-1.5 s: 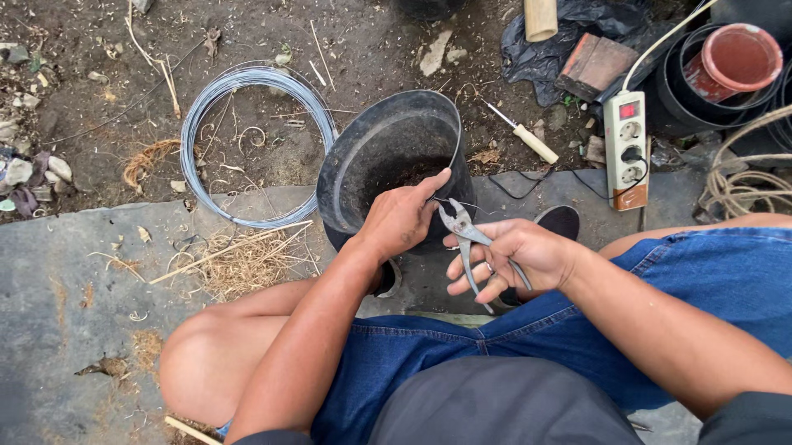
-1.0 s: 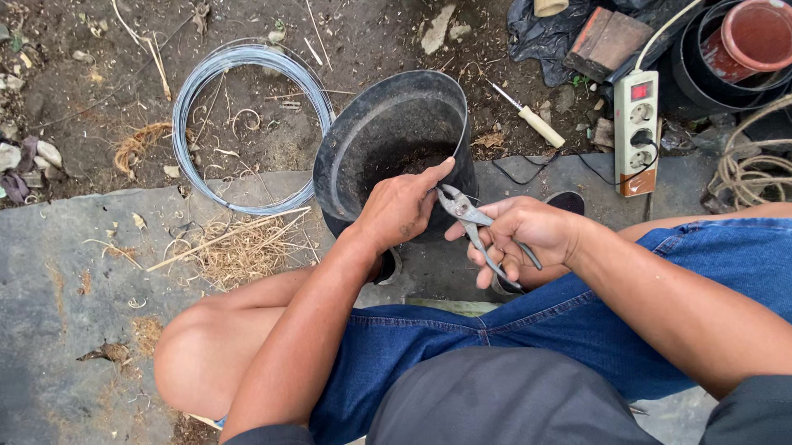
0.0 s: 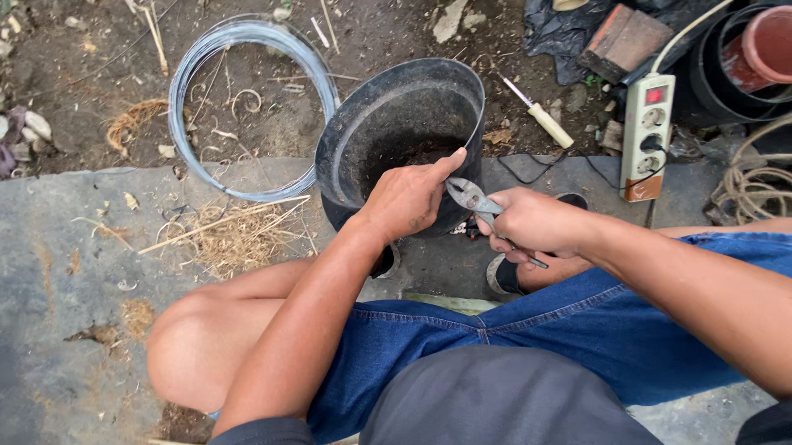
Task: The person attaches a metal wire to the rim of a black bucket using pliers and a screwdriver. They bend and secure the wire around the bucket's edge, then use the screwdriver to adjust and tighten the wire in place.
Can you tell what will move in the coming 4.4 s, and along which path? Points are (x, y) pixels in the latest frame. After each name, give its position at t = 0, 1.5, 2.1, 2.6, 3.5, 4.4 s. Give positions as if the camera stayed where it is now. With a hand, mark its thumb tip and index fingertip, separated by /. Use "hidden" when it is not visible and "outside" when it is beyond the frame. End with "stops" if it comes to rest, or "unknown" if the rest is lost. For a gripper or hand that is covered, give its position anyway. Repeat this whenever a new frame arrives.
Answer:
black plastic bucket: (401, 140) (403, 141) (409, 139) (412, 138) (404, 140) (402, 106)
gray metal pliers: (485, 209) (494, 219) (491, 213) (496, 210) (539, 191) (477, 205)
short piece of metal wire: hidden (457, 182) (469, 179) (475, 185) (472, 190) (441, 170)
left hand: (439, 185)/(462, 150) (440, 188)/(465, 147) (445, 191)/(472, 151) (451, 190)/(480, 152) (449, 180)/(447, 169) (435, 176)/(439, 167)
right hand: (504, 234)/(491, 233) (509, 241)/(473, 237) (506, 240)/(474, 234) (509, 242)/(491, 228) (554, 219)/(517, 210) (490, 226)/(451, 217)

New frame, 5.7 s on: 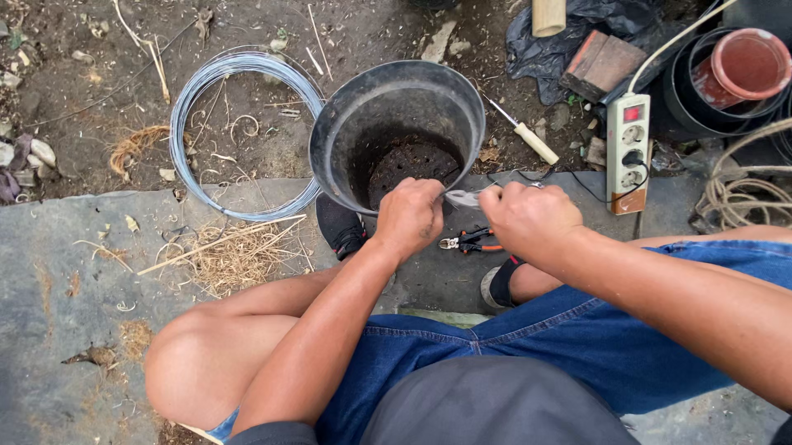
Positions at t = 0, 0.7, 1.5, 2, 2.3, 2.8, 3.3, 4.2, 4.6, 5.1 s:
gray metal pliers: (475, 200) (464, 226) (463, 228) (466, 207) (484, 217) (468, 228) (467, 231) (478, 226) (479, 213) (482, 210)
short piece of metal wire: (448, 195) (451, 187) (449, 195) (445, 225) (433, 214) (437, 226) (441, 233) (451, 217) (459, 219) (461, 223)
left hand: (437, 199)/(438, 199) (423, 200)/(422, 195) (423, 202)/(422, 200) (428, 205)/(431, 201) (417, 189)/(417, 180) (421, 205)/(424, 198) (423, 211)/(425, 203) (431, 195)/(429, 188) (441, 195)/(439, 191) (442, 198)/(441, 196)
right hand: (501, 216)/(506, 201) (478, 250)/(442, 237) (478, 257)/(452, 243) (496, 223)/(498, 215) (495, 244)/(460, 225) (493, 248)/(445, 243) (499, 254)/(447, 248) (500, 252)/(476, 240) (503, 237)/(478, 218) (499, 232)/(482, 216)

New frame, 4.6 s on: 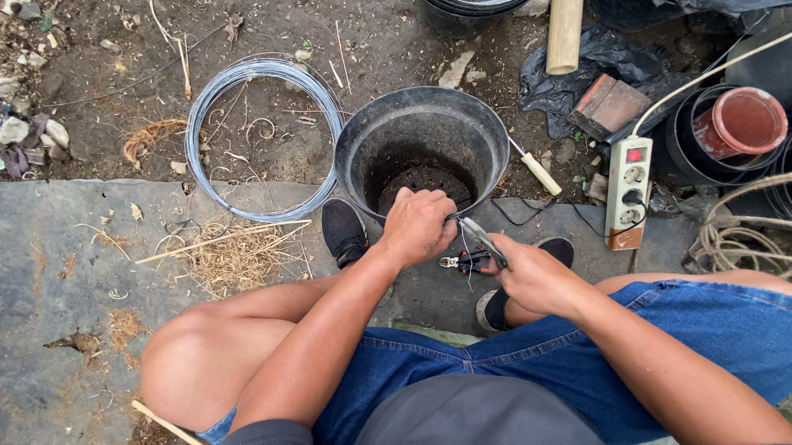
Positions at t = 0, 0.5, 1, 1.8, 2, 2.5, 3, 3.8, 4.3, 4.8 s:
black plastic bucket: (421, 156) (423, 158) (424, 159) (415, 165) (416, 165) (417, 164) (419, 162) (409, 164) (363, 153) (361, 144)
gray metal pliers: (485, 244) (488, 240) (491, 222) (488, 253) (487, 251) (491, 245) (496, 245) (501, 216) (468, 225) (449, 214)
orange and black wire cutters: (469, 262) (469, 262) (469, 262) (469, 262) (469, 262) (469, 262) (469, 262) (469, 262) (469, 262) (460, 243)
short piece of metal wire: (465, 247) (467, 251) (465, 216) (486, 220) (490, 226) (460, 223) (460, 222) (421, 175) (375, 106) (369, 91)
left hand: (450, 222)/(449, 218) (451, 225)/(449, 223) (459, 222)/(453, 220) (451, 218)/(463, 202) (450, 222)/(464, 207) (450, 226)/(462, 210) (449, 225)/(462, 211) (415, 173)/(417, 154) (368, 139)/(367, 127) (358, 130)/(353, 135)
right hand: (506, 269)/(484, 248) (503, 264)/(487, 246) (520, 239)/(526, 231) (504, 283)/(473, 262) (505, 275)/(475, 259) (511, 269)/(479, 261) (516, 267)/(478, 258) (532, 252)/(511, 216) (484, 236)/(468, 217) (458, 258)/(459, 237)

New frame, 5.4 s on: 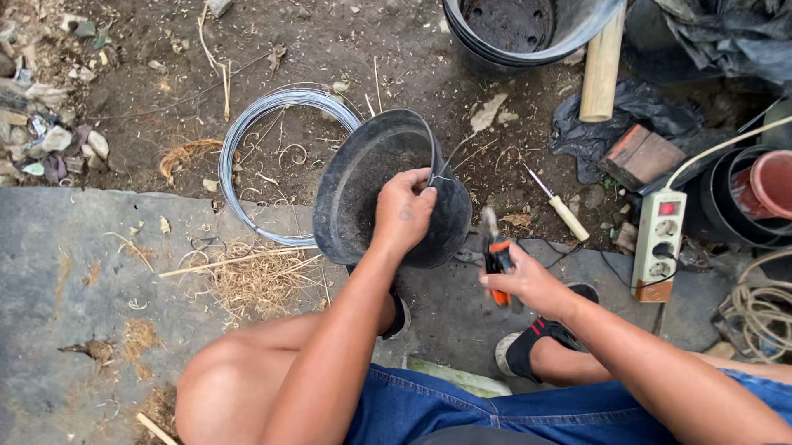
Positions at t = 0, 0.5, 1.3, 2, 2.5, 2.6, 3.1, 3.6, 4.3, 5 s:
black plastic bucket: (391, 189) (391, 197) (385, 198) (384, 197) (384, 197) (384, 197) (382, 198) (381, 198) stops
orange and black wire cutters: (496, 256) (478, 220) (473, 211) (475, 208) (475, 207) (475, 206) (471, 207) (468, 206) (468, 204) (462, 198)
short piece of metal wire: (462, 145) (484, 148) (486, 148) (485, 146) (488, 145) (488, 145) (484, 147) (480, 144) (477, 142) (463, 135)
left hand: (430, 191)/(433, 175) (458, 194)/(460, 177) (457, 196)/(462, 179) (454, 195)/(458, 176) (455, 196)/(459, 177) (456, 194)/(457, 173) (453, 194)/(457, 175) (456, 191)/(453, 180) (453, 191)/(447, 178) (442, 185)/(441, 178)
right hand: (486, 280)/(483, 262) (478, 252)/(475, 224) (475, 240)/(479, 214) (475, 237)/(480, 218) (477, 236)/(482, 212) (476, 236)/(482, 210) (470, 235)/(480, 204) (460, 230)/(473, 195) (457, 230)/(472, 191) (463, 221)/(468, 211)

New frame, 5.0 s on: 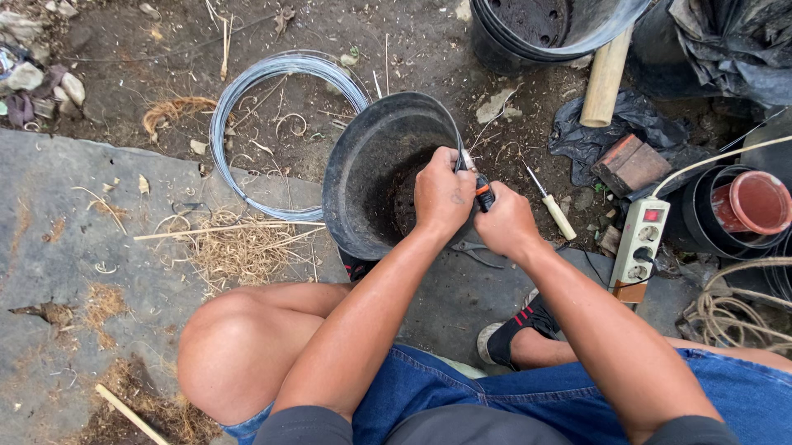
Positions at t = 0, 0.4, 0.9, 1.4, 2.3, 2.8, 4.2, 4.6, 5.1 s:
black plastic bucket: (395, 176) (394, 174) (392, 170) (405, 165) (402, 150) (389, 150) (384, 149) (388, 152) (397, 160)
gray metal pliers: (473, 250) (473, 250) (473, 250) (473, 250) (481, 238) (453, 170) (431, 146) (435, 150) (464, 166)
orange and black wire cutters: (480, 185) (473, 185) (490, 187) (459, 285) (479, 288) stops
left hand: (464, 170)/(462, 163) (454, 172)/(460, 159) (447, 171)/(448, 155) (417, 174)/(418, 161) (410, 149)/(413, 142) (405, 137)/(407, 131) (396, 137)/(401, 131) (393, 144)/(396, 137) (417, 151)/(410, 150)
right hand: (476, 209)/(482, 200) (470, 216)/(477, 212) (487, 212)/(470, 192) (460, 296)/(464, 280) (477, 253)/(486, 233) (455, 186)/(458, 163) (438, 164)/(437, 146) (440, 168)/(438, 151) (473, 184)/(465, 177)

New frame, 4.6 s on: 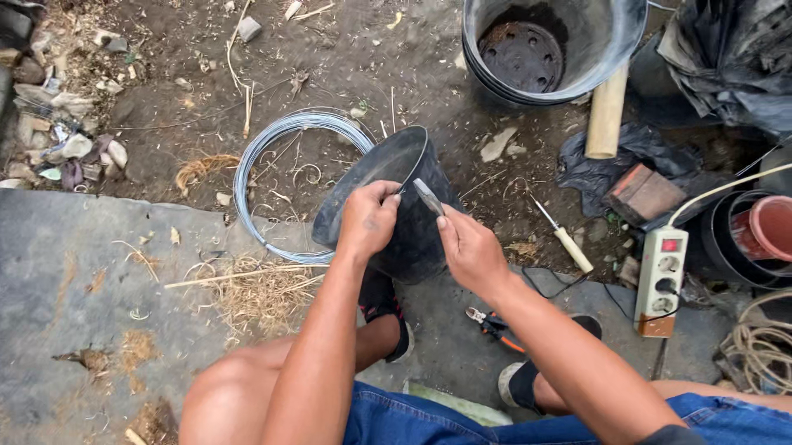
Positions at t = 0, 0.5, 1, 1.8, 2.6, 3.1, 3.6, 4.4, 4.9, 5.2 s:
black plastic bucket: (391, 204) (400, 212) (430, 228) (476, 234) (438, 212) (444, 186) (484, 175) (466, 222) (473, 207) (471, 192)
gray metal pliers: (433, 203) (466, 216) outside outside hidden hidden hidden hidden hidden hidden
cream-handled screwdriver-like tool: (564, 237) (564, 237) (564, 237) (564, 237) (564, 237) (560, 231) (611, 198) (549, 268) (547, 271) (537, 280)
left hand: (395, 197)/(399, 189) (418, 203)/(411, 202) (447, 226)/(436, 222) (421, 266)/(434, 259) (394, 271)/(392, 264) (434, 268)/(436, 264) (487, 229)/(488, 227) (411, 262)/(407, 258) (445, 285)/(444, 280) (440, 268)/(442, 263)
right hand: (439, 219)/(437, 203) (473, 233)/(466, 224) outside outside (599, 233)/(607, 228) (569, 232)/(578, 223) (606, 211)/(624, 205) (548, 297)/(550, 289) (543, 290)/(545, 288) (544, 297)/(538, 299)

